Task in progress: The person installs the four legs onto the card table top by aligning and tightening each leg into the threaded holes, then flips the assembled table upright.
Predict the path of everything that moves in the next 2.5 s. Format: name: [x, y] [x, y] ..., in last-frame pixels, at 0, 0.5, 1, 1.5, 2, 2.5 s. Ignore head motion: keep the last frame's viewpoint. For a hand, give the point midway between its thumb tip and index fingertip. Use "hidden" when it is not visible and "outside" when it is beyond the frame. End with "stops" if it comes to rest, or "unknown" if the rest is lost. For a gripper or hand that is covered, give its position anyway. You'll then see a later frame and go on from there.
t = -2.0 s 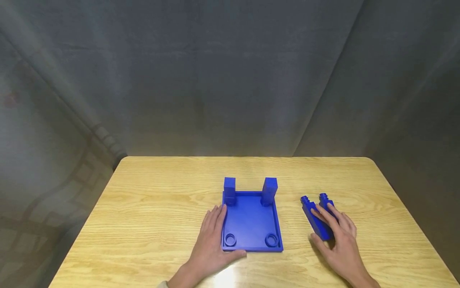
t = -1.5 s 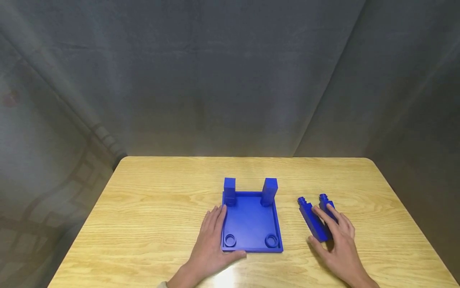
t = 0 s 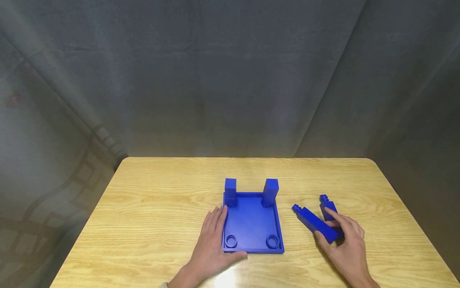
blue square table leg: [316, 224] [321, 226] [328, 228] [332, 229] [323, 231] [293, 231]
right hand: [325, 225] [334, 225] [342, 226] [344, 227] [335, 227] [301, 223]

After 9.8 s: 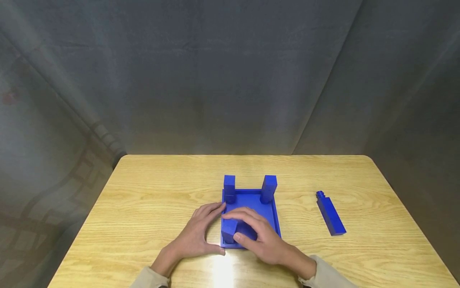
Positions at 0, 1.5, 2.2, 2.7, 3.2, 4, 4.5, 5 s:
right hand: [231, 228] [231, 226] [232, 232] [230, 230] [230, 230] [235, 232] [273, 233] [315, 227]

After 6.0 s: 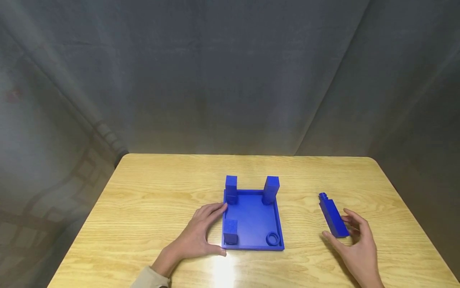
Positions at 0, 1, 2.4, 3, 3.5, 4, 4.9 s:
blue square table leg: [333, 216] [334, 216] [323, 228] [302, 228] [287, 231] [281, 231] [278, 232]
right hand: [340, 224] [350, 224] [340, 228] [314, 224] [297, 228] [285, 228] [285, 226]

